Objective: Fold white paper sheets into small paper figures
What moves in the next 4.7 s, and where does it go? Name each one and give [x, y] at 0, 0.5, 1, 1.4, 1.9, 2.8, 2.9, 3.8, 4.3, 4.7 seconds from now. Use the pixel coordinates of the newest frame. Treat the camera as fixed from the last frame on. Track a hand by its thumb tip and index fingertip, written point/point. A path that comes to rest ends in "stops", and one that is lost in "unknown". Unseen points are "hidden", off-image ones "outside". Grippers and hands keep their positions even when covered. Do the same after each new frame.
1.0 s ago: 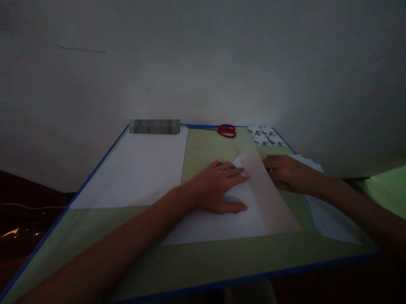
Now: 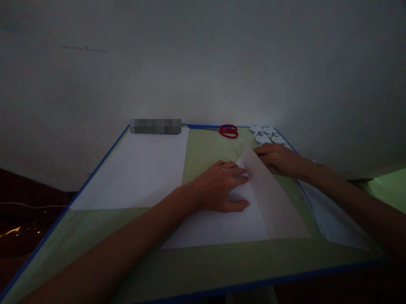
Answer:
folded white paper sheet: [252, 213] [252, 212] [247, 209] [248, 210] [246, 210] [245, 211] [244, 212] [240, 214] stops
left hand: [247, 205]/[252, 182] [248, 203]/[249, 181] [244, 196]/[244, 173] stops
right hand: [256, 163]/[252, 168] [256, 167]/[249, 172] [254, 158]/[248, 164] [255, 158]/[248, 164] [253, 157]/[247, 164] [260, 177]/[255, 182] [264, 187]/[259, 190] [281, 232]/[273, 235] [264, 183]/[254, 188] [255, 162]/[244, 151]

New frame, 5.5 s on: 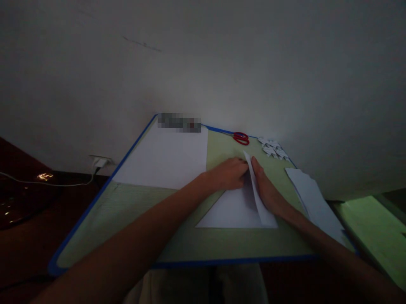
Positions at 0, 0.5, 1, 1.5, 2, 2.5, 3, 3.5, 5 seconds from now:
folded white paper sheet: [244, 205] [236, 204] [237, 203] [235, 204] [234, 204] [239, 201] [241, 204] [241, 204] [249, 209]
left hand: [243, 176]/[246, 173] [237, 162]/[239, 163] [241, 170]/[241, 164] [238, 168]/[242, 162] [239, 168]/[243, 162] [255, 165]/[251, 163] [258, 165]/[252, 163] [257, 167]/[253, 162] [250, 163]/[242, 160]
right hand: [255, 171]/[251, 156] [233, 184]/[239, 162] [244, 175]/[250, 162] [240, 177]/[247, 163] [244, 181]/[252, 164] [253, 177]/[253, 161] [259, 180]/[260, 164] [265, 195]/[268, 177] [275, 209]/[276, 188]

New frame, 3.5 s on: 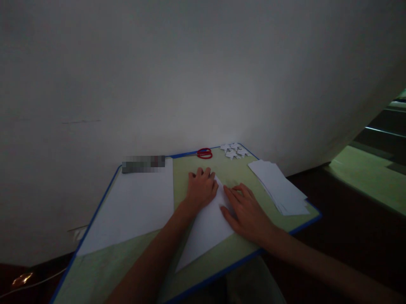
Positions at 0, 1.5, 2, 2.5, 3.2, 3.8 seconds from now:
folded white paper sheet: [210, 223] [218, 225] [215, 228] [223, 221] [225, 209] [231, 202]
left hand: [215, 181]/[214, 176] [208, 180]/[204, 180] [201, 181]/[194, 175] [200, 183]/[195, 180] [194, 160]/[198, 163] [208, 163]/[206, 164]
right hand: [224, 207]/[223, 188] [233, 216]/[233, 195] [205, 212]/[213, 183] [203, 192]/[206, 180] [206, 171]/[202, 163] [208, 168]/[199, 157]

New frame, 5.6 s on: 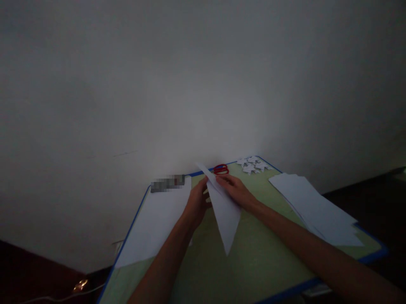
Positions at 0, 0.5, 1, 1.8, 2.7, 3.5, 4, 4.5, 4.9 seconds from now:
folded white paper sheet: [224, 210] [214, 211] [221, 203] [218, 219] [219, 226] [217, 227] [223, 219] [223, 216] [223, 224]
left hand: [209, 177]/[216, 178] [205, 179]/[211, 185] [206, 184]/[210, 188] [218, 191]/[215, 185] [221, 193]/[219, 186] [213, 188]/[212, 186] [227, 197]/[223, 187] [210, 182]/[210, 185] [219, 193]/[217, 190]

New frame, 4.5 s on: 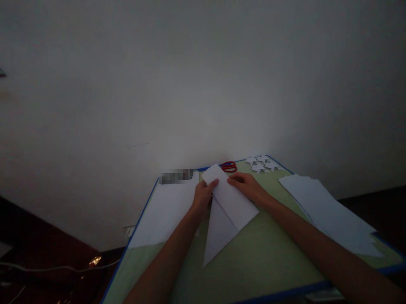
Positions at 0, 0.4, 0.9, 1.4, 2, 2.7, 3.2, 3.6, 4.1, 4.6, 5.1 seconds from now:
folded white paper sheet: [228, 211] [228, 218] [248, 236] [244, 233] [238, 194] [225, 217] [240, 199] [234, 195] [223, 218] [227, 214] [230, 207]
left hand: [217, 177]/[217, 180] [226, 189]/[224, 185] [221, 183]/[220, 186] [217, 183]/[215, 186] [200, 184]/[199, 185] [224, 189]/[223, 191] [221, 198]/[218, 200] [212, 192]/[209, 199] [223, 190]/[223, 195] [218, 194]/[218, 198] [220, 193]/[221, 197]
right hand: [227, 180]/[227, 181] [228, 177]/[227, 180] [224, 186]/[225, 191] [222, 189]/[224, 195] [240, 173]/[243, 179] [223, 183]/[224, 187] [243, 167]/[242, 170] [240, 166]/[237, 169] [225, 186]/[219, 179] [229, 183]/[228, 183] [226, 187]/[222, 187]

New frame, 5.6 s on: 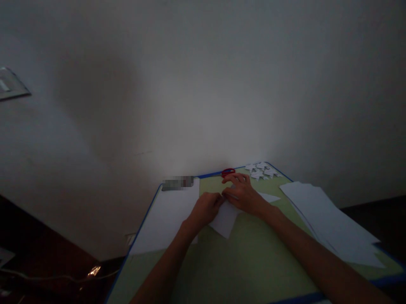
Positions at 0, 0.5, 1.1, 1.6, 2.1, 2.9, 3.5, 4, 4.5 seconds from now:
folded white paper sheet: [228, 215] [233, 209] [234, 207] [234, 204] [229, 230] [232, 224] [236, 203] [237, 188] [234, 182]
left hand: [224, 199]/[222, 207] [221, 202]/[220, 210] [221, 200]/[216, 209] [222, 201]/[219, 206] [224, 197]/[220, 205] [218, 203]/[217, 210] [219, 207]/[217, 212] [214, 201]/[216, 205] [208, 192]/[211, 194]
right hand: [226, 194]/[224, 196] [236, 185]/[234, 185] [234, 179]/[233, 179] [236, 177]/[233, 178] [224, 189]/[222, 193] [226, 185]/[224, 187] [242, 170]/[240, 171] [254, 164]/[252, 163] [254, 165]/[252, 163]

